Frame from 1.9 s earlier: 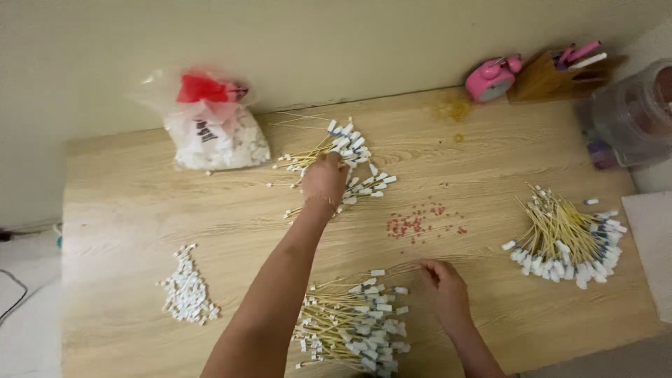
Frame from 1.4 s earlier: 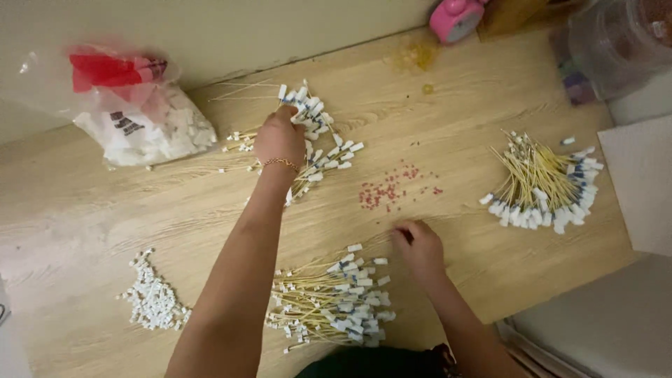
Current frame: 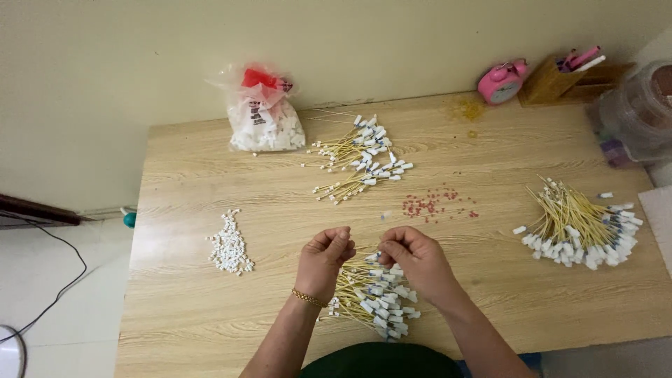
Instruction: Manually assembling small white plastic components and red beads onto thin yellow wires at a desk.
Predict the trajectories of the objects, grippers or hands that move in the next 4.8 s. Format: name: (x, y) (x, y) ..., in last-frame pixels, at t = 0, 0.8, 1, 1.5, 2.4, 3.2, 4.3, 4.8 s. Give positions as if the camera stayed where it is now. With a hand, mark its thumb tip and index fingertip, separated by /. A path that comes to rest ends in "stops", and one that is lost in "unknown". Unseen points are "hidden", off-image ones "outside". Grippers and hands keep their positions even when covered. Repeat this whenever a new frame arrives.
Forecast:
yellow wire with white connector: (364, 223) (365, 249) (367, 247) (375, 249) (369, 252) hidden hidden hidden
yellow wire with white connector: hidden hidden hidden hidden hidden hidden (348, 189) (350, 230)
left hand: (342, 234)/(346, 234) (348, 237)/(348, 228) (353, 240)/(351, 228) (363, 246)/(362, 231) (360, 248)/(359, 229) (340, 193)/(335, 184) (330, 209)/(327, 205) (329, 239)/(331, 233)
right hand: (386, 245)/(382, 243) (375, 246)/(372, 242) (370, 248)/(371, 241) (371, 251)/(372, 245) (371, 252)/(367, 248) (364, 267)/(365, 259) (445, 236)/(446, 235) (433, 239)/(440, 239)

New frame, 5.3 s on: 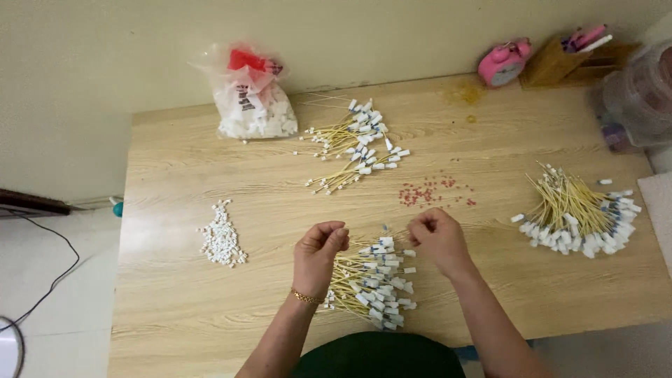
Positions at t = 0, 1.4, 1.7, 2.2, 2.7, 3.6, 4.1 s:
yellow wire with white connector: (364, 228) (370, 244) (369, 243) (360, 247) hidden hidden hidden
left hand: (341, 232)/(343, 227) (355, 243)/(354, 227) (355, 241)/(354, 225) (347, 245)/(348, 233) (311, 236)/(309, 231) (312, 189)/(312, 187) (327, 186)/(325, 185)
right hand: (412, 223)/(415, 226) (366, 246)/(367, 237) (365, 246)/(366, 240) (357, 246)/(354, 244) (420, 216)/(426, 211) (417, 218)/(416, 215) (428, 231)/(422, 230)

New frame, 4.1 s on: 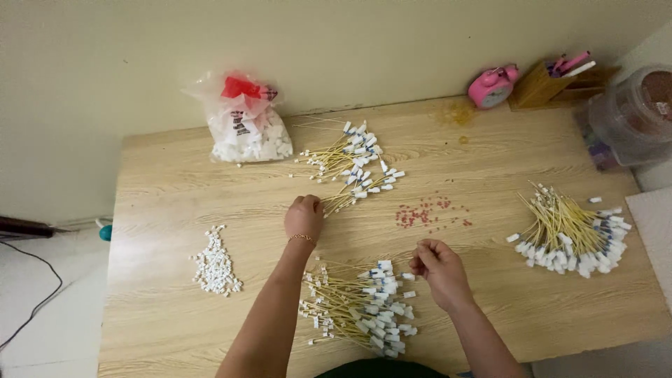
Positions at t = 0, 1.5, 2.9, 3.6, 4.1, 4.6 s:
yellow wire with white connector: (338, 197) (366, 265) hidden hidden hidden hidden
yellow wire with white connector: hidden hidden hidden (333, 197) (358, 234) (365, 255)
left hand: (319, 203)/(317, 202) (350, 263)/(347, 246) (303, 221)/(300, 213) (310, 206)/(308, 204) (331, 239)/(331, 230) (353, 261)/(349, 243)
right hand: (422, 247)/(416, 246) (362, 268)/(365, 260) (433, 235)/(440, 237) (400, 231)/(396, 230) (366, 249)/(361, 244) (363, 263)/(364, 257)

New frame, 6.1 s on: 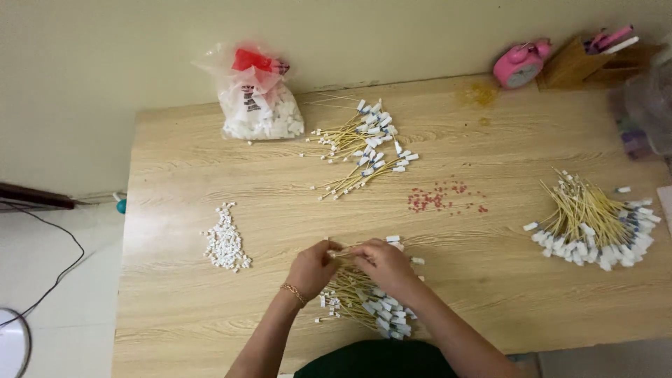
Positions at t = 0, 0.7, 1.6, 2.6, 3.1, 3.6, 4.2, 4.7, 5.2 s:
yellow wire with white connector: hidden (371, 183) (366, 232) (370, 248) (365, 250) (359, 252) hidden hidden hidden
left hand: (339, 257)/(341, 248) (361, 192)/(356, 189) (346, 217)/(346, 211) (361, 247)/(361, 226) (357, 247)/(357, 225) (349, 253)/(352, 234) (299, 220)/(296, 214) (306, 196)/(303, 189) (305, 197)/(302, 195)
right hand: (355, 261)/(352, 254) (445, 220)/(452, 219) (396, 226)/(392, 220) (371, 248)/(369, 241) (368, 252)/(366, 245) (357, 252)/(354, 248) (430, 217)/(436, 217) (430, 218)/(436, 220) (422, 225)/(424, 226)

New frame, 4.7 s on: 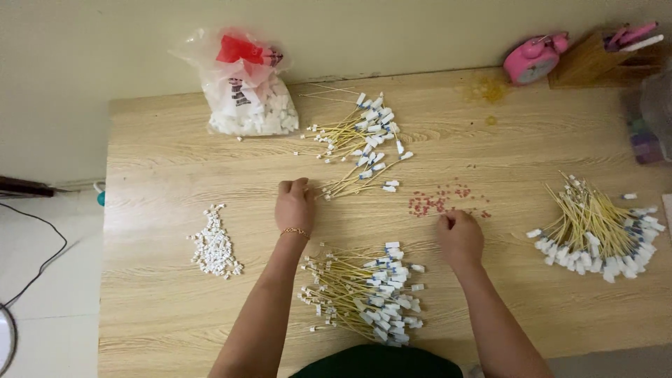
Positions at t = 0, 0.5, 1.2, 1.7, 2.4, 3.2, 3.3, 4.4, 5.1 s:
yellow wire with white connector: hidden (339, 183) (381, 219) (395, 240) (371, 263) (357, 251) (353, 246) hidden hidden
yellow wire with white connector: hidden hidden hidden hidden hidden hidden hidden (356, 183) (325, 225)
left hand: (311, 192)/(307, 183) (310, 193)/(306, 191) (341, 238)/(341, 232) (359, 259)/(356, 240) (360, 265)/(358, 243) (322, 267)/(321, 261) (313, 251)/(308, 245) (333, 204)/(331, 196) (311, 233)/(312, 229)
right hand: (442, 218)/(447, 220) (434, 227)/(435, 227) (378, 251)/(372, 242) (378, 269)/(381, 261) (372, 275)/(371, 269) (366, 260)/(364, 256) (404, 238)/(406, 229) (425, 235)/(428, 231) (419, 240)/(422, 238)

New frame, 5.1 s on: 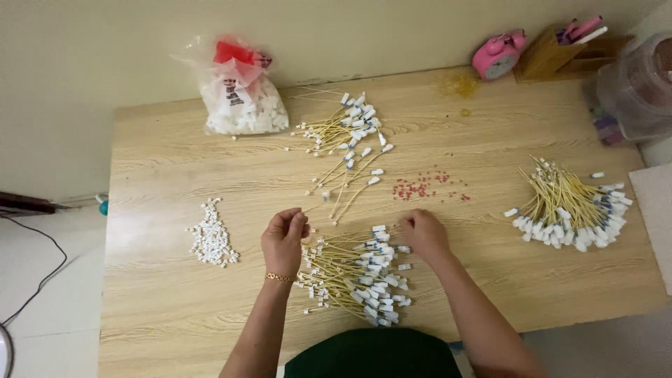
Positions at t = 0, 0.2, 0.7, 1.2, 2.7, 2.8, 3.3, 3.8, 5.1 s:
yellow wire with white connector: (312, 207) (298, 215) (354, 227) (357, 239) (357, 240) (356, 237) (350, 228) (350, 228) hidden
yellow wire with white connector: (352, 198) (352, 198) (352, 198) (352, 198) (352, 198) (352, 198) (352, 198) (355, 195) (363, 255)
left hand: (300, 215)/(301, 213) (282, 214)/(283, 212) (328, 226)/(332, 218) (342, 234)/(344, 224) (341, 248)/(340, 224) (339, 251)/(338, 226) (318, 263)/(317, 252) (340, 223)/(333, 217) (342, 230)/(347, 228)
right hand: (403, 222)/(406, 220) (412, 219)/(414, 221) (384, 219)/(379, 219) (364, 241)/(357, 235) (356, 253)/(353, 248) (354, 254)/(351, 249) (367, 239)/(369, 236) (397, 225)/(402, 224) (371, 241)/(365, 237)

